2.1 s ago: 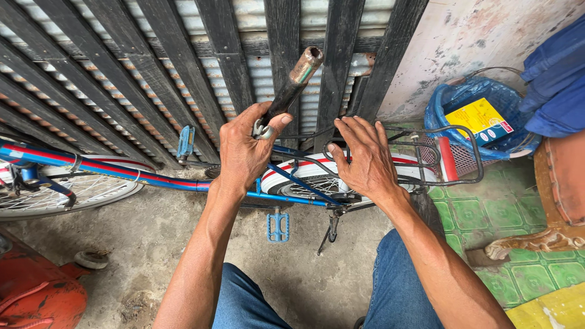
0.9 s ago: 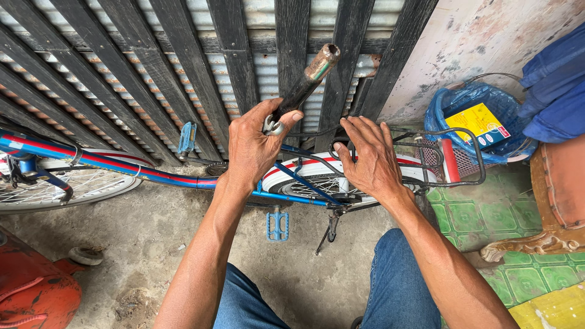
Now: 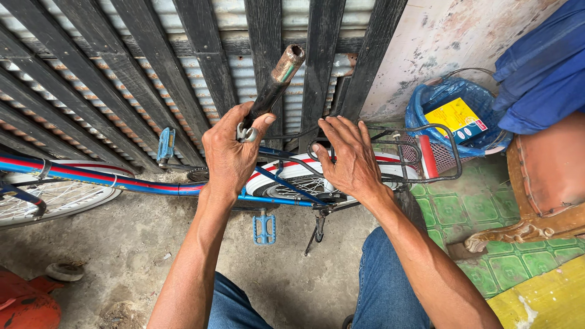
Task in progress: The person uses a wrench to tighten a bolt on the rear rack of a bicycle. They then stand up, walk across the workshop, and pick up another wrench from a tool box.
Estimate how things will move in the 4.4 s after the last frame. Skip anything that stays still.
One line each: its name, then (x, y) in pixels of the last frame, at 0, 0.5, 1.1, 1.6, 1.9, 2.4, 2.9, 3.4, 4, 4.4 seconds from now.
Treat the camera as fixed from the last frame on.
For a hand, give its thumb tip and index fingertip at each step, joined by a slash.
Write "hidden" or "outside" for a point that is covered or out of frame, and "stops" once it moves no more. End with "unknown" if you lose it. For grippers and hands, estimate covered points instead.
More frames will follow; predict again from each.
small silver combination wrench: (245, 133) (246, 133) (246, 135) (249, 135) (248, 137) (245, 149) (252, 166) (266, 210) (328, 210) (207, 195)
left hand: (272, 116)/(258, 106) (272, 117)/(258, 106) (273, 118)/(260, 107) (276, 119)/(260, 106) (274, 119)/(257, 106) (268, 129)/(252, 115) (265, 157)/(250, 136) (275, 181)/(296, 222) (349, 196)/(362, 224) (206, 154)/(252, 198)
right hand: (316, 148)/(323, 124) (316, 149)/(323, 124) (316, 149)/(323, 125) (317, 149)/(324, 125) (316, 150)/(325, 125) (314, 156)/(322, 127) (310, 171)/(314, 141) (324, 215)/(313, 197) (346, 232)/(334, 243) (225, 210)/(226, 230)

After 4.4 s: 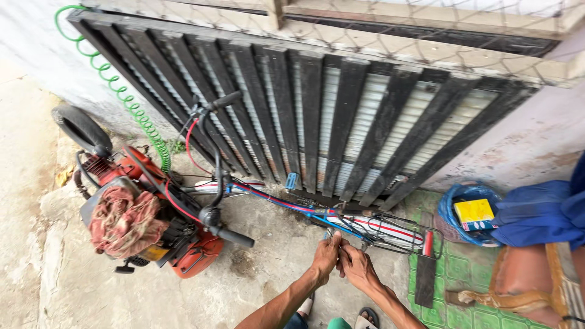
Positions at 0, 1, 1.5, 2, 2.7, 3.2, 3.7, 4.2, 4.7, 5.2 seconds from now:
small silver combination wrench: (335, 243) (324, 239) (333, 245) (363, 254) outside outside outside outside outside outside
left hand: (338, 231)/(348, 248) (326, 230)/(334, 242) (334, 228)/(341, 241) (367, 242)/(377, 261) outside outside outside outside outside outside
right hand: (340, 251)/(337, 256) (324, 246)/(321, 242) (334, 245)/(330, 241) (359, 264)/(355, 257) outside outside outside outside outside outside

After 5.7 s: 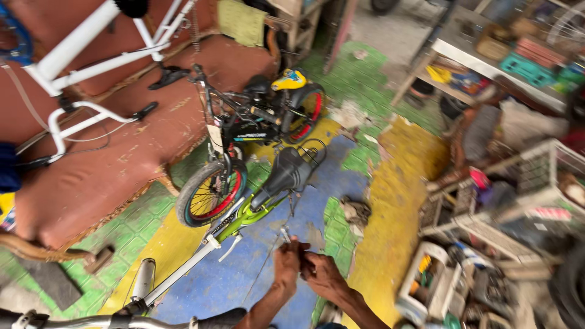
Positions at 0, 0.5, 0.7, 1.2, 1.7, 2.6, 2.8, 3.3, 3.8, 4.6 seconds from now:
small silver combination wrench: (290, 241) (235, 198) (247, 191) (246, 196) (244, 197) (251, 229) (259, 240) (266, 173) (254, 159) (237, 159)
lime green folding bicycle: (219, 236) (219, 236) (219, 236) (219, 236) (219, 236) (219, 236) (219, 236) (219, 240) (214, 232) (201, 237)
left hand: (293, 237)/(306, 249) (243, 198)/(240, 203) (249, 189)/(244, 195) (249, 195)/(247, 200) (248, 195)/(245, 200) (249, 224)/(255, 215) (254, 232)/(267, 230) (225, 320)/outside outside outside
right hand: (304, 265)/(297, 261) (299, 194)/(297, 173) (286, 182)/(281, 160) (269, 195)/(264, 187) (278, 200)/(263, 185) (270, 227)/(257, 222) (268, 235)/(273, 236) (271, 175)/(273, 172) (259, 163)/(262, 161) (242, 163)/(247, 161)

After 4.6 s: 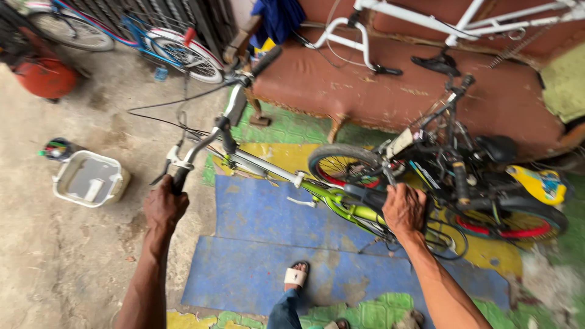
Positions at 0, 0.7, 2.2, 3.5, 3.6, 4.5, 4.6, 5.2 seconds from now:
small silver combination wrench: (391, 179) (395, 199) (443, 255) (452, 281) (467, 295) outside outside outside
left hand: (179, 195)/(174, 187) (188, 228)/(184, 220) (369, 235)/(361, 206) (457, 279)/(454, 296) (471, 293)/(465, 306) outside outside outside
right hand: (389, 186)/(395, 190) (394, 208)/(399, 212) (438, 262)/(442, 270) (450, 304)/(449, 292) (469, 324)/(467, 311) outside outside outside

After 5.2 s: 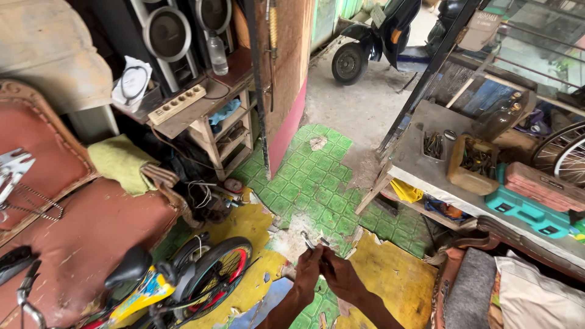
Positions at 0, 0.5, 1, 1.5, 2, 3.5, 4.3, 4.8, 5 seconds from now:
small silver combination wrench: (313, 247) (356, 205) (395, 171) (386, 168) (397, 177) (433, 153) (356, 220) (374, 204) (395, 192)
left hand: (320, 246)/(329, 254) (363, 203)/(366, 211) (392, 174)/(397, 177) (381, 162)/(389, 168) (399, 167)/(400, 174) (398, 180)/(403, 187) (340, 227)/(345, 223) (373, 198)/(379, 202) (393, 187)/(400, 192)
right hand: (320, 262)/(319, 252) (362, 215)/(361, 216) (400, 175)/(400, 178) (398, 167)/(395, 170) (435, 174)/(434, 178) (427, 157)/(427, 162) (366, 210)/(360, 208) (449, 169)/(447, 171) (477, 167)/(475, 170)

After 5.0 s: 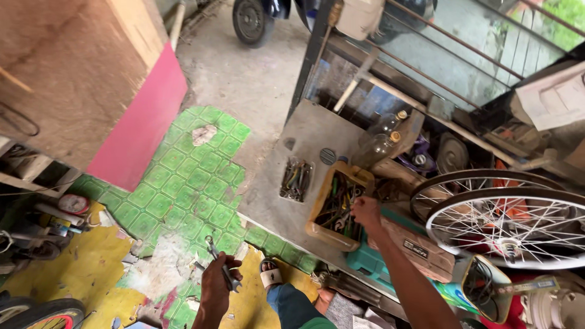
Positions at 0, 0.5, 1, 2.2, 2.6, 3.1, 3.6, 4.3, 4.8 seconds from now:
small silver combination wrench: (222, 263) (234, 260) (241, 252) (244, 249) (245, 249) (257, 243) (283, 223) (263, 231) (264, 231)
long silver ring wrench: (346, 218) (346, 218) (348, 214) (349, 203) (349, 206) (352, 198) (309, 208) (282, 216) (284, 215)
left hand: (220, 255)/(232, 260) (232, 251)/(243, 257) (238, 242)/(248, 248) (242, 239)/(252, 244) (244, 237)/(253, 244) (260, 232)/(266, 240) (301, 230)/(293, 235) (274, 233)/(272, 244) (276, 234)/(273, 245)
right hand: (351, 201)/(350, 204) (347, 199)/(351, 204) (352, 208)/(357, 210) (349, 208)/(356, 196) (352, 202)/(357, 199) (353, 194)/(358, 202) (305, 210)/(302, 216) (349, 204)/(351, 213) (342, 207)/(349, 213)

